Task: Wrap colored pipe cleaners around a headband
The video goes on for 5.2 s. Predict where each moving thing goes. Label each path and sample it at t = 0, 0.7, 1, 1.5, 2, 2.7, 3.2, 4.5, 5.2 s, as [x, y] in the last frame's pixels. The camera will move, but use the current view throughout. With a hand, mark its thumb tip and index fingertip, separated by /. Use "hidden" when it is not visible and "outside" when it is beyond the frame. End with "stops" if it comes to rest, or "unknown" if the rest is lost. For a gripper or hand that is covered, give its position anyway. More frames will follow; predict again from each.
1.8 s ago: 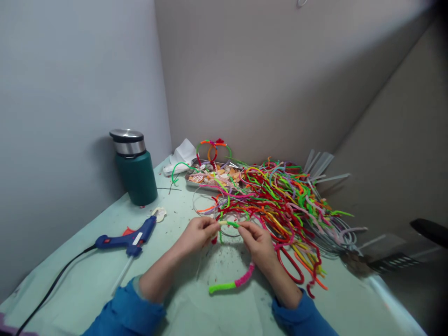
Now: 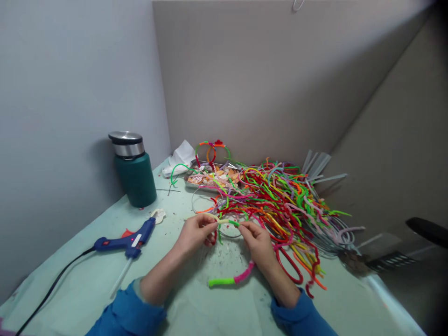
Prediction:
pale yellow pipe cleaner: [221, 221] [221, 221] [204, 255] [212, 244] [209, 218] [218, 224] [222, 223] [219, 231] [219, 228]
left hand: [220, 222]/[217, 226] [215, 224]/[220, 224] [220, 224]/[217, 234] [221, 236]/[224, 231] [220, 225]/[219, 226] [218, 220]/[218, 232] [214, 225]/[221, 220] [221, 225]/[222, 236] [218, 226]/[223, 224]

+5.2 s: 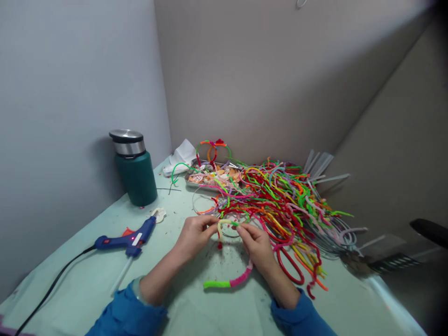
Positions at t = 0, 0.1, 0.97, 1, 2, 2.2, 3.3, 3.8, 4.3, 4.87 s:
headband wrapped in green and pink pipe cleaners: [250, 267] [249, 267] [245, 254] [246, 254] [246, 269] [247, 268] [247, 271] [249, 271] stops
pale yellow pipe cleaner: [220, 228] [218, 229] [210, 222] [210, 222] [215, 220] [218, 217] [220, 220] [222, 222] [227, 229] [223, 236]
left hand: [219, 226]/[224, 224] [218, 225]/[223, 224] [216, 218]/[216, 223] [216, 217]/[215, 222] [218, 225]/[217, 229] [218, 228]/[221, 224] [222, 228]/[226, 223] [222, 228]/[225, 227] [226, 228]/[221, 236] [226, 234]/[225, 236]
right hand: [238, 228]/[232, 227] [237, 229]/[232, 227] [245, 224]/[225, 236] [247, 223]/[224, 234] [231, 228]/[226, 234] [234, 227]/[229, 232] stops

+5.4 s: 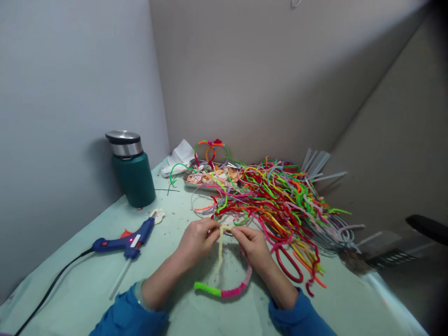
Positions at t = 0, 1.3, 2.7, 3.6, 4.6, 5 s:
pale yellow pipe cleaner: [221, 241] [219, 222] [218, 235] [221, 231] [225, 226] [223, 228]
left hand: [220, 231]/[224, 231] [218, 228]/[224, 224] [217, 236]/[225, 234] [220, 228]/[216, 235] [218, 229]/[222, 226] [218, 228]/[218, 234]

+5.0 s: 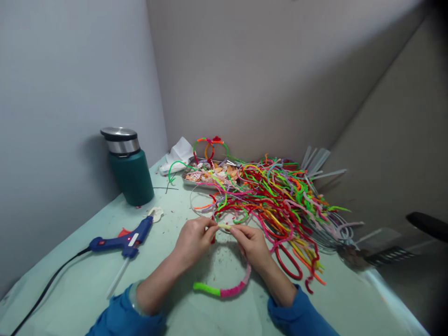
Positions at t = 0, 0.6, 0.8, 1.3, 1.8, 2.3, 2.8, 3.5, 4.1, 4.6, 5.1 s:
headband wrapped in green and pink pipe cleaners: [249, 269] [250, 268] [250, 268] [249, 270] [248, 270] [249, 267] [248, 268] [247, 270] [247, 270] [243, 260] [253, 270]
pale yellow pipe cleaner: [223, 226] [217, 235] [217, 235] [223, 227] [219, 227] [222, 221] [224, 224] [222, 226] [223, 228] [217, 226] [219, 232]
left hand: [217, 227]/[217, 232] [222, 229]/[223, 237] [218, 234]/[223, 229] [220, 230]/[218, 236] [221, 225]/[215, 236] [215, 227]/[222, 221] [215, 225]/[220, 223] [217, 226]/[214, 233] [222, 227]/[213, 241] [217, 224]/[210, 237] [221, 228]/[220, 242]
right hand: [231, 228]/[226, 231] [232, 228]/[227, 232] [233, 226]/[227, 231] [231, 229]/[225, 231] [230, 231]/[224, 232] [233, 226]/[230, 233] [232, 227]/[227, 231] [231, 229]/[226, 230] [229, 230]/[224, 232] [217, 209]/[211, 215] [233, 231]/[228, 240]

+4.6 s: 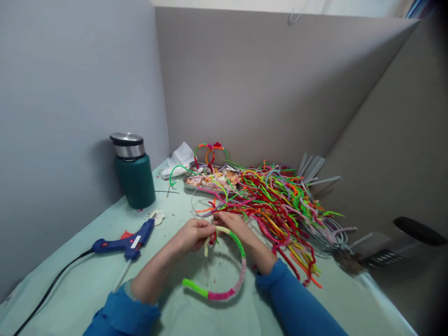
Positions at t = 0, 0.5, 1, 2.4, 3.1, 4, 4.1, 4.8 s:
headband wrapped in green and pink pipe cleaners: [244, 261] [253, 272] [253, 271] [252, 271] [252, 270] [254, 270] [254, 271] [252, 274]
pale yellow pipe cleaner: [219, 229] [220, 235] [221, 235] [225, 231] [226, 230] [222, 234] [222, 234] [226, 236]
left hand: [219, 227]/[213, 239] [223, 231]/[222, 245] [219, 239]/[223, 237] [221, 234]/[221, 233] [221, 231]/[221, 235] [216, 243]/[223, 244] [217, 241]/[222, 243] [222, 231]/[222, 241]
right hand: [219, 212]/[213, 218] [234, 234]/[229, 243] [235, 234]/[233, 247] [234, 234]/[228, 242] stops

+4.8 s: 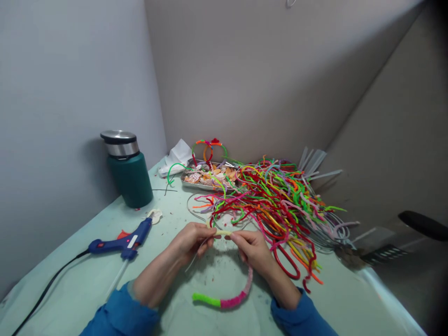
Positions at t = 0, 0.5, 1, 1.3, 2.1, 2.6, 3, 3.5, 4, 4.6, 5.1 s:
left hand: [219, 229]/[219, 239] [216, 229]/[217, 225] [215, 229]/[219, 229] [221, 229]/[217, 239] [219, 232]/[219, 236] [217, 231]/[218, 239] [216, 228]/[214, 226] [215, 229]/[218, 229] [219, 228]/[214, 239] [218, 232]/[221, 230] [220, 230]/[215, 241]

